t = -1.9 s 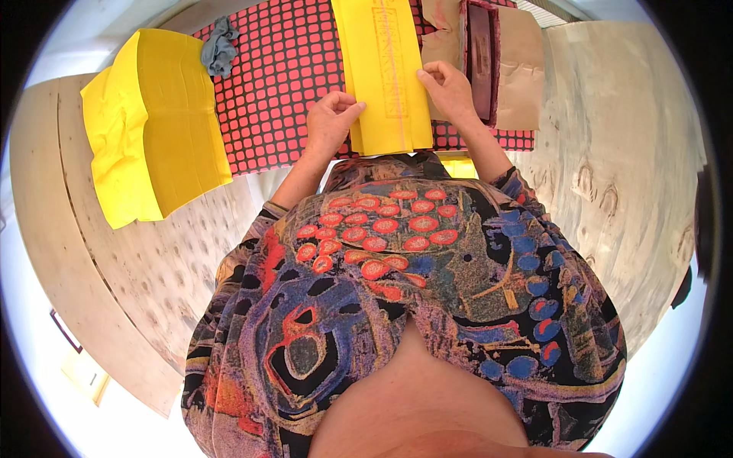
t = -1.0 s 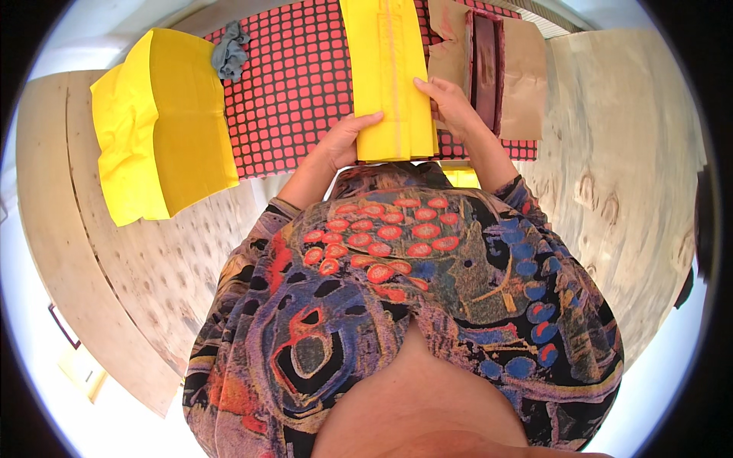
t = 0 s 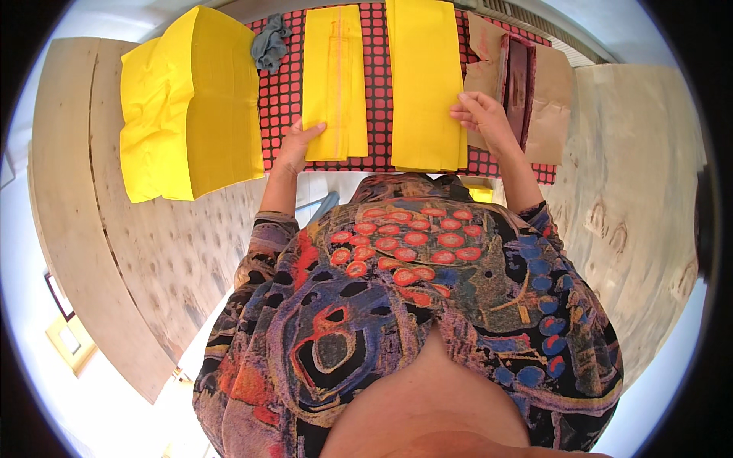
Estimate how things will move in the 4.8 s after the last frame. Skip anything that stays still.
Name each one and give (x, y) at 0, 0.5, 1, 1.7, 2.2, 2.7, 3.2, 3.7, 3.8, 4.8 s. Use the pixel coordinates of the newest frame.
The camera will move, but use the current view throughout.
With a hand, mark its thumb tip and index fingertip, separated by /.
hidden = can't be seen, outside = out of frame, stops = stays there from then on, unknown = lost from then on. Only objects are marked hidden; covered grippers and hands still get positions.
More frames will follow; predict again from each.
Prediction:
long dark red wooden stamp: (518, 92) (518, 92) (518, 92) (522, 99) (514, 94) (523, 84) (454, 72) stops
left hand: (324, 122)/(325, 114) (310, 136)/(312, 141) (332, 142)/(327, 141) (360, 141)/(356, 138) (358, 135)/(355, 132) (389, 127)/(392, 112) (405, 130)/(409, 112) (409, 133)/(415, 115) (410, 133)/(416, 115) (416, 149)/(423, 136)
right hand: (463, 94)/(457, 98) (467, 100)/(465, 103) (525, 91)/(537, 98) (516, 86)/(530, 89) (510, 77)/(522, 82) (520, 67)/(533, 71) (450, 54)/(466, 54) (446, 47)/(461, 46) (446, 47)/(462, 46) (451, 45)/(468, 42)

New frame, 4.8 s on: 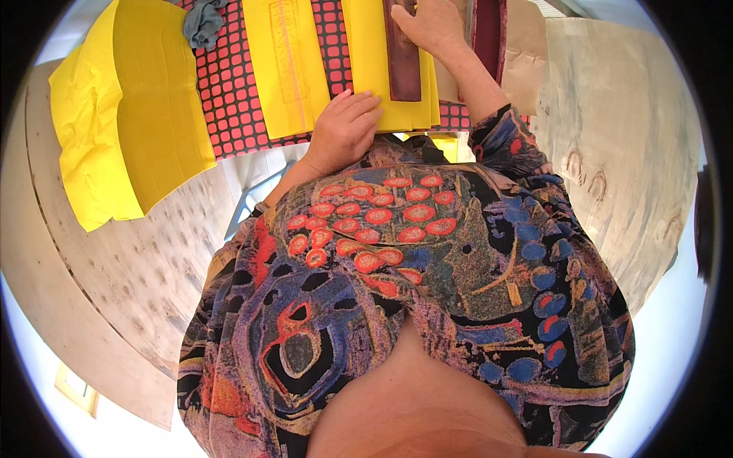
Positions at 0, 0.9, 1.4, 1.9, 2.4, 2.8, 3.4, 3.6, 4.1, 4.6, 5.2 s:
folded yellow paper: (378, 44) (378, 44) (378, 44) (378, 44) (379, 44) (368, 42) (374, 40) (370, 42) (285, 49) (286, 56) (295, 56)
long dark red wooden stamp: (402, 32) (400, 38) (398, 43) (511, 41) (479, 49) (487, 43) stops
left hand: (372, 124)/(378, 110) (382, 143)/(387, 128) (375, 144)/(380, 128) (341, 106)/(339, 101) (349, 104)/(341, 107) (350, 94)/(353, 94) (351, 93)/(363, 87) (354, 96)/(358, 87) (295, 109)/(297, 97) (292, 105)/(297, 97) (286, 112)/(294, 111)
right hand: (400, 7)/(420, 3) (398, 18)/(421, 12) (394, 18)/(412, 14) (512, 22)/(522, 24) (473, 32)/(490, 32) (434, 47)/(447, 47) (408, 37)/(400, 44) (391, 21)/(382, 19) (310, 21)/(304, 20) (312, 32)/(308, 32) (323, 27)/(321, 28)

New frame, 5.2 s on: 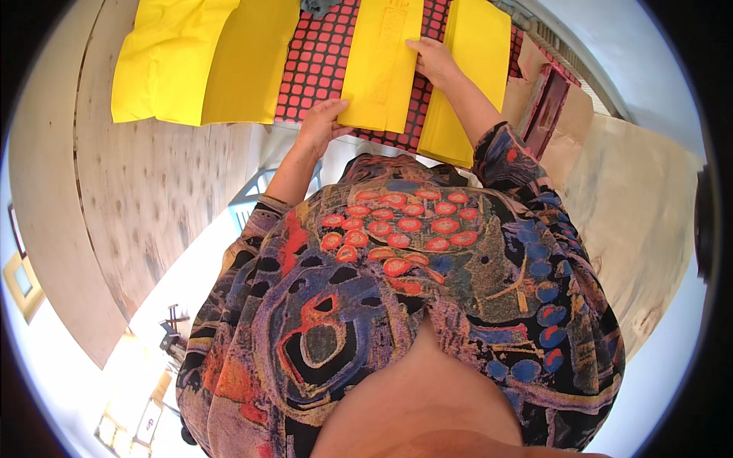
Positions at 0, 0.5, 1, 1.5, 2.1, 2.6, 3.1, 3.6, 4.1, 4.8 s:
folded yellow paper: (381, 55) (377, 64) (375, 63) (365, 46) stops
long dark red wooden stamp: (547, 114) (547, 114) (547, 114) (547, 114) (526, 102) (522, 103) (525, 110) (536, 100) (469, 75) (463, 71)
left hand: (343, 102)/(349, 104) (339, 123)/(342, 125) (326, 127)/(326, 129) (353, 126)/(352, 124) (360, 124)/(360, 123) (356, 123)/(355, 122) (366, 123)/(365, 121) (403, 125)/(413, 109) (410, 142)/(425, 122) (410, 142)/(425, 125)
right hand: (407, 41)/(403, 41) (407, 45)/(411, 43) (402, 58)/(414, 54) (521, 107)/(528, 107) (519, 88)/(533, 95) (516, 87)/(530, 93) (520, 94)/(533, 101) (537, 87)/(550, 88) (465, 59)/(480, 61) (460, 55)/(474, 57)

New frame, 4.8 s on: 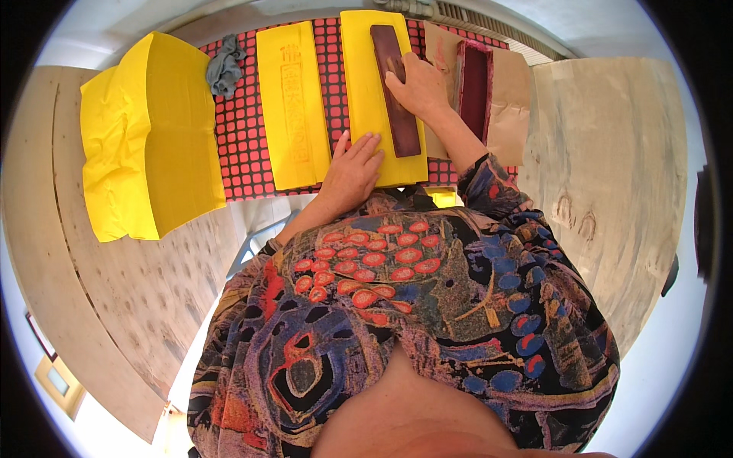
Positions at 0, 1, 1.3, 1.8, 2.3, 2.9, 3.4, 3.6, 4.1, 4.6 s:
long dark red wooden stamp: (396, 89) (391, 94) (391, 94) (398, 94) (482, 97) (472, 101) stops
left hand: (374, 174)/(382, 153) (378, 189)/(386, 176) (378, 191)/(385, 177) (375, 191)/(384, 176) (348, 149)/(343, 141) (341, 147)/(340, 141) (345, 150)/(342, 144) (346, 150)/(343, 145) (359, 156)/(354, 159) (355, 150)/(360, 152)
right hand: (392, 73)/(407, 69) (391, 76)/(408, 70) (384, 75)/(400, 70) (386, 74)/(402, 70) (477, 79)/(491, 76) (438, 102)/(446, 98) (409, 129)/(416, 121) (407, 131)/(416, 126) (403, 133)/(414, 135) (405, 127)/(403, 133)

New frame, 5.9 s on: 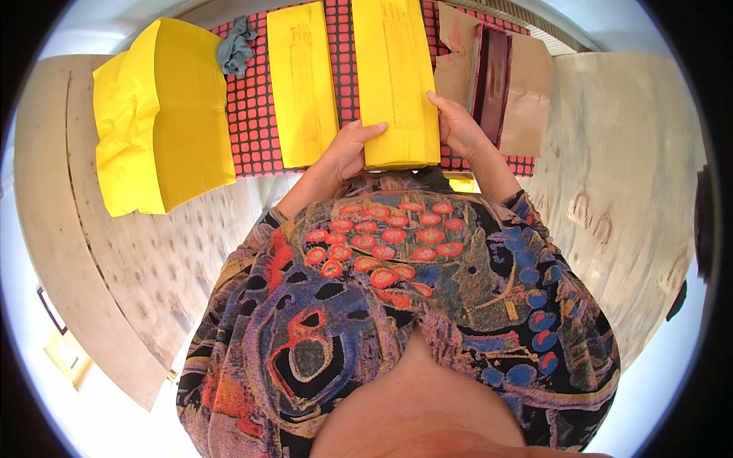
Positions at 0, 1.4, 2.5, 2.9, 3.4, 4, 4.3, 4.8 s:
folded yellow paper: (395, 78) (330, 82) (339, 91) (340, 93) (322, 85) stops
left hand: (383, 121)/(394, 119) (326, 134)/(327, 127) (322, 157)/(322, 157) (319, 158)/(320, 164) (310, 154)/(308, 150) (294, 156)/(293, 157) (289, 166)/(289, 168) (294, 172)/(296, 172)
right hand: (428, 93)/(412, 97) (349, 31)/(342, 35) (360, 28)/(358, 31) (358, 27)/(366, 23) (467, 30)/(471, 21) (522, 85)/(534, 87) (499, 81)/(518, 80) (499, 80)/(515, 81)

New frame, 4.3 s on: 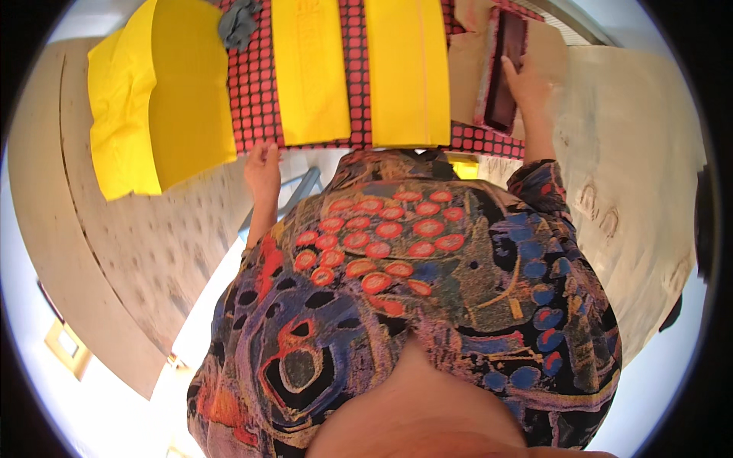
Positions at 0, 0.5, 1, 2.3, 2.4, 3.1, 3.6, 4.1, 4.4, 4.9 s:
long dark red wooden stamp: (506, 71) (507, 71) (523, 67) (494, 32) (464, 28) (431, 36) (425, 36) (418, 41) (417, 44) (415, 47)
left hand: (274, 144)/(274, 147) (280, 151)/(282, 150) (284, 142)/(286, 142) (382, 117)/(387, 104) (386, 118)/(392, 103) (392, 123)/(398, 107) (391, 125)/(398, 110) (392, 142)/(398, 129) (392, 149)/(400, 134) (393, 150)/(400, 137)
right hand: (503, 59)/(522, 59) (503, 58)/(519, 60) (502, 58)/(517, 62) (482, 37)/(497, 37) (455, 32)/(471, 31) (423, 29)/(441, 29) (418, 27)/(436, 27) stops

